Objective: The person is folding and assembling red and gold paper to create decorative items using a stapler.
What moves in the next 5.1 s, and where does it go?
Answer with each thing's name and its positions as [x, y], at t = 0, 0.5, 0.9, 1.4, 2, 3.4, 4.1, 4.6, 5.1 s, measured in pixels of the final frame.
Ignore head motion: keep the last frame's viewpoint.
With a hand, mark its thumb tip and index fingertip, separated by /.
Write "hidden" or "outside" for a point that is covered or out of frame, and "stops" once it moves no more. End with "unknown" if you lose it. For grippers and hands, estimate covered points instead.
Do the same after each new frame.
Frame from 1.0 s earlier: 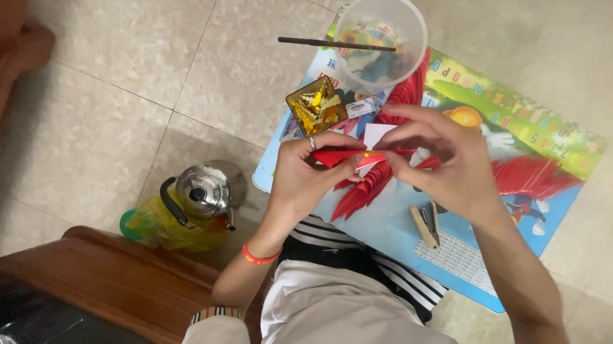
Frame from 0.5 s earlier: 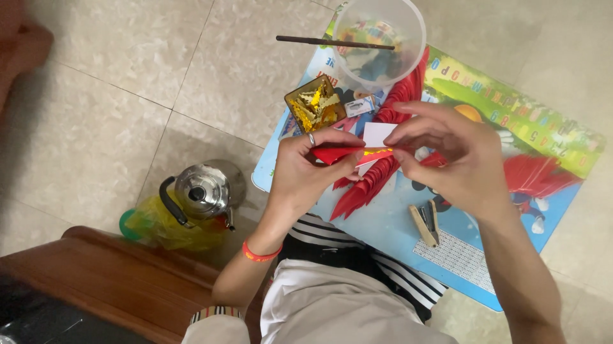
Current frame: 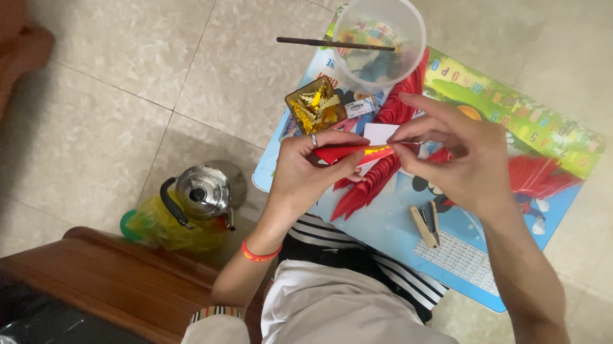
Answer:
folded red paper piece with gold foil trim: [369, 153] [368, 153] [368, 153] [365, 153] [366, 157] [368, 156] [379, 160] [384, 167] [381, 173]
left hand: [356, 159]/[363, 141] [353, 156]/[363, 141] [352, 158]/[365, 143] [350, 154]/[360, 144] [352, 159]/[362, 149] [351, 158]/[362, 146] [364, 177]/[373, 138] [374, 188]/[385, 151] [377, 194]/[388, 156]
right hand: [398, 149]/[405, 96] [396, 155]/[395, 107] [391, 151]/[392, 102] [387, 155]/[388, 106] [388, 158]/[384, 114] [389, 174]/[390, 148] [401, 176]/[407, 130] [426, 206]/[439, 148] [421, 215]/[415, 156]

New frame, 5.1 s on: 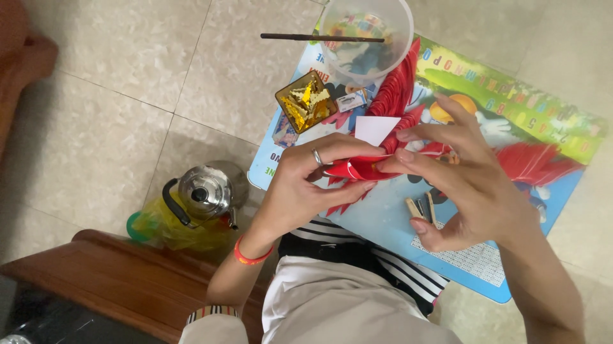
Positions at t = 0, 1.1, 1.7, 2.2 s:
folded red paper piece with gold foil trim: [370, 168] [399, 166] [494, 143] [477, 136]
left hand: [368, 190]/[376, 151] [384, 184]/[392, 144] [413, 176]/[420, 139] [420, 159]/[420, 128]
right hand: [414, 210]/[401, 150] [416, 192]/[430, 132] [508, 156]/[555, 92] [498, 147]/[522, 98]

